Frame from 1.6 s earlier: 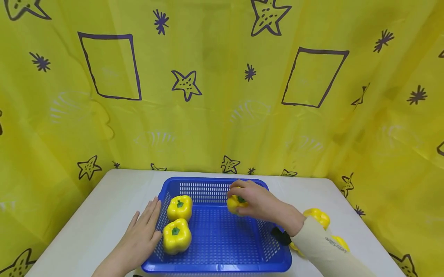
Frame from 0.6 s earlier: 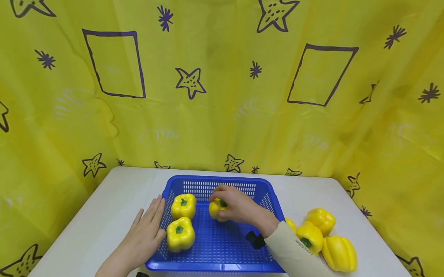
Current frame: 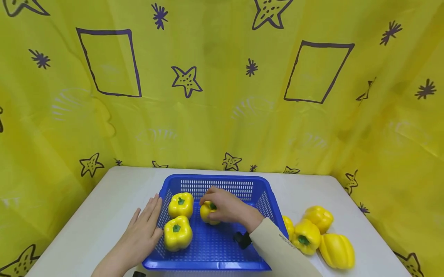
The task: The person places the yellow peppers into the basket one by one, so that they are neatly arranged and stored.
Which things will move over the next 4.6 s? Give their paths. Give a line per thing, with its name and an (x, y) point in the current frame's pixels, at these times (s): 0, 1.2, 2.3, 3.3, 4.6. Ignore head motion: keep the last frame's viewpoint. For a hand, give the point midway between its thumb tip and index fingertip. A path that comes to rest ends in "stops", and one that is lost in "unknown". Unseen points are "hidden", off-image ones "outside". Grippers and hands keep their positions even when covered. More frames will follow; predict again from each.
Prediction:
right hand: (208, 211) (202, 209) (216, 199) (260, 195) (283, 222)

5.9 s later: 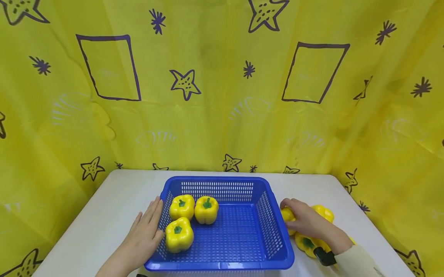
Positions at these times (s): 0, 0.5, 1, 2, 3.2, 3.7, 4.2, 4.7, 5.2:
yellow bell pepper: (289, 219) (288, 218) (286, 214) (287, 213) (289, 210) (290, 207) (290, 200) (287, 196) (278, 195)
right hand: (283, 219) (283, 216) (278, 213) (279, 212) (287, 208) (289, 205) (289, 197) (286, 194) (277, 193)

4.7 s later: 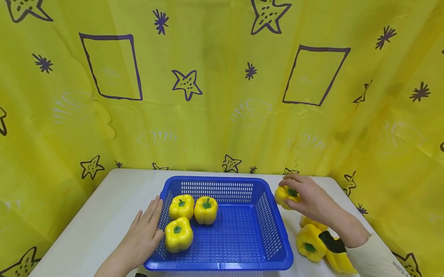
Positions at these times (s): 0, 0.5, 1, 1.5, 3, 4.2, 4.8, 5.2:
yellow bell pepper: (287, 197) (278, 196) (268, 197) (259, 202) (227, 229) (228, 238) (233, 227) (235, 225)
right hand: (285, 195) (277, 194) (266, 197) (257, 202) (228, 226) (227, 236) (231, 220) (234, 213)

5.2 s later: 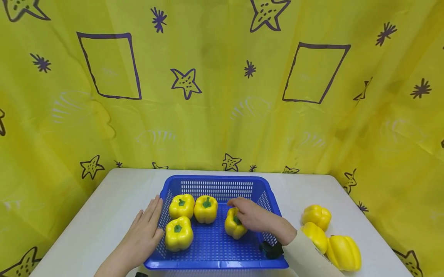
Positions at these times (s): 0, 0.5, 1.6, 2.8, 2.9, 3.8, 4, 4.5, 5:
yellow bell pepper: (235, 223) (233, 226) (203, 235) stops
right hand: (234, 211) (231, 226) (204, 239) (215, 227) (218, 225) (259, 216) (269, 216) (288, 224) (300, 238)

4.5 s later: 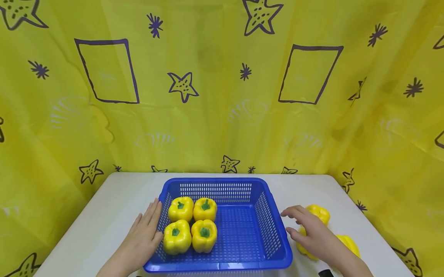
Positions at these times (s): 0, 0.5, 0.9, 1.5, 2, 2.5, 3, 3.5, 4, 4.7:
yellow bell pepper: (307, 243) (309, 240) (311, 241) (309, 239) (306, 238) (304, 239) (304, 238) (306, 240) (307, 239) (305, 228)
right hand: (286, 223) (299, 238) (300, 246) (299, 244) (298, 242) (293, 232) (294, 235) (296, 240) (298, 239) (298, 227)

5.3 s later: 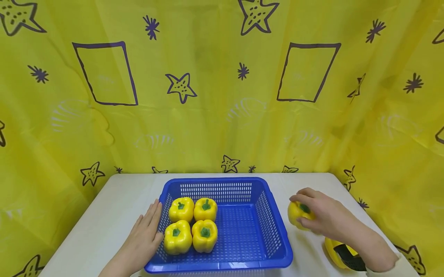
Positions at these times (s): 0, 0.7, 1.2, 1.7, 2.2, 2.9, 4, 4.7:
yellow bell pepper: (300, 215) (282, 204) (263, 203) (249, 203) (240, 206) (231, 211) (226, 210) (227, 210)
right hand: (297, 212) (279, 203) (261, 202) (247, 202) (238, 206) (229, 210) (224, 210) (224, 211)

